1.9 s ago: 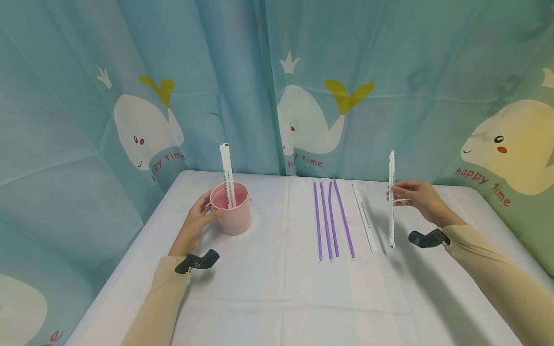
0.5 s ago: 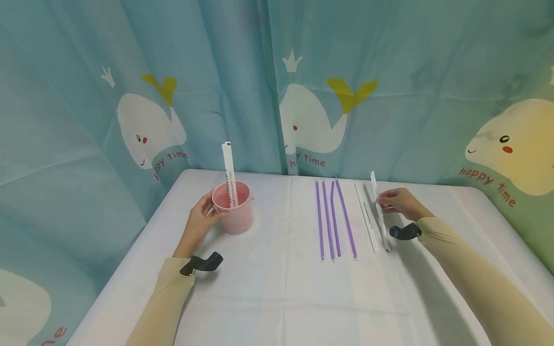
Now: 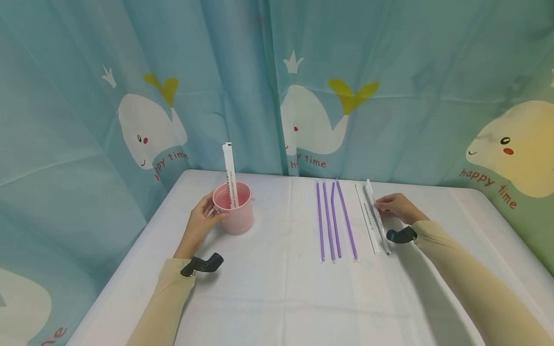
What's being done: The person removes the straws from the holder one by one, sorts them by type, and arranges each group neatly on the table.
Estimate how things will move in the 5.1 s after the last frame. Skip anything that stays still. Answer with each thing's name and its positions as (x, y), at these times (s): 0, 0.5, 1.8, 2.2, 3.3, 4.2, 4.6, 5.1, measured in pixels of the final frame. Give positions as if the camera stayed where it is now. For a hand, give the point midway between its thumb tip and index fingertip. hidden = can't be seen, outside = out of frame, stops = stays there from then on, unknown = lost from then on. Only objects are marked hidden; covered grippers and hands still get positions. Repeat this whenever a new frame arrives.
right hand: (375, 206) (373, 208) (382, 215) (386, 209) (324, 168) (253, 158) (238, 167) (230, 178)

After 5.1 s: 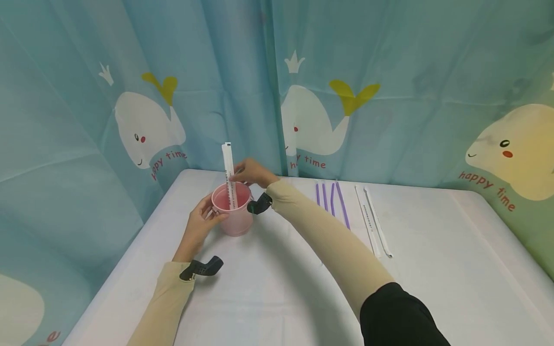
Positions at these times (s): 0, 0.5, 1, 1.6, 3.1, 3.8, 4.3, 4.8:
white paper-wrapped straw: (232, 179) (231, 179) (232, 179) (232, 178) (241, 160) (243, 145) (257, 146) (281, 159)
right hand: (230, 178) (231, 181) (231, 182) (230, 184) (238, 162) (239, 143) (253, 145) (278, 159)

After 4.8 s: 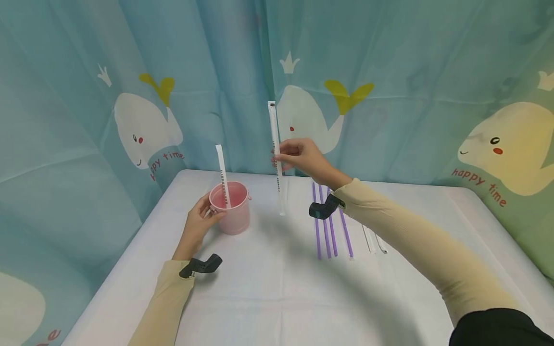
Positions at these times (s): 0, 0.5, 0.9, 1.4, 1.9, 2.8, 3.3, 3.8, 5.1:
white paper-wrapped straw: (277, 158) (301, 173) (330, 181) (375, 182) (415, 199) (413, 203) (402, 203) (396, 206) (388, 210)
right hand: (274, 157) (298, 174) (323, 183) (356, 192) (387, 205) (397, 201) (390, 199) (386, 203) (381, 209)

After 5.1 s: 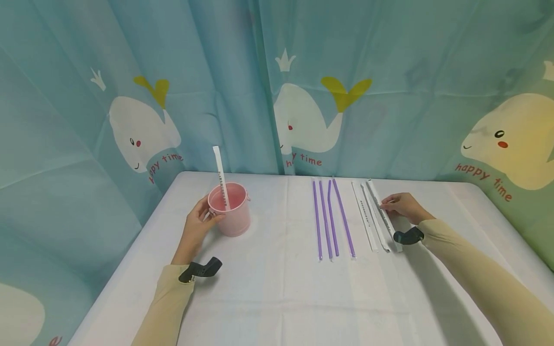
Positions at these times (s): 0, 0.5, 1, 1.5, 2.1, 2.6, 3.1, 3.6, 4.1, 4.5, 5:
right hand: (383, 207) (382, 208) (387, 211) (390, 200) (371, 179) (341, 166) (312, 160) (282, 158) (253, 161) (239, 167) (225, 174)

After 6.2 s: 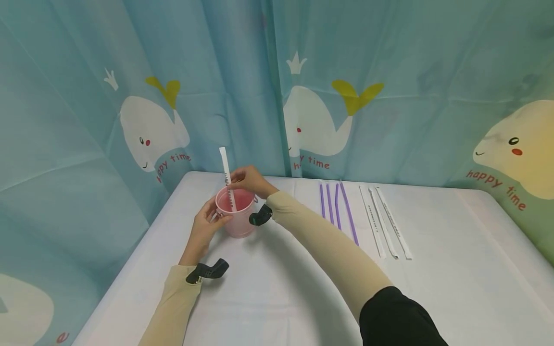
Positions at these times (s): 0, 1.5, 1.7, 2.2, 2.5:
white paper-wrapped straw: (229, 180) (239, 163) (239, 159) (240, 150) (243, 143)
right hand: (227, 185) (236, 162) (236, 157) (237, 147) (239, 141)

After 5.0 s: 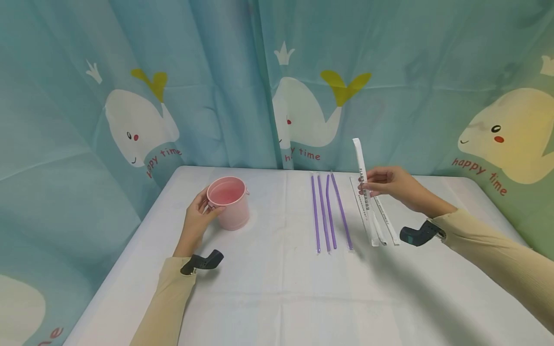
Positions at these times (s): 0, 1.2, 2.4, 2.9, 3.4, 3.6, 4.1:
white paper-wrapped straw: (365, 191) (398, 201) (391, 206) (391, 209) stops
right hand: (364, 186) (394, 193) (390, 198) (388, 201) (388, 201) (389, 202) (393, 203)

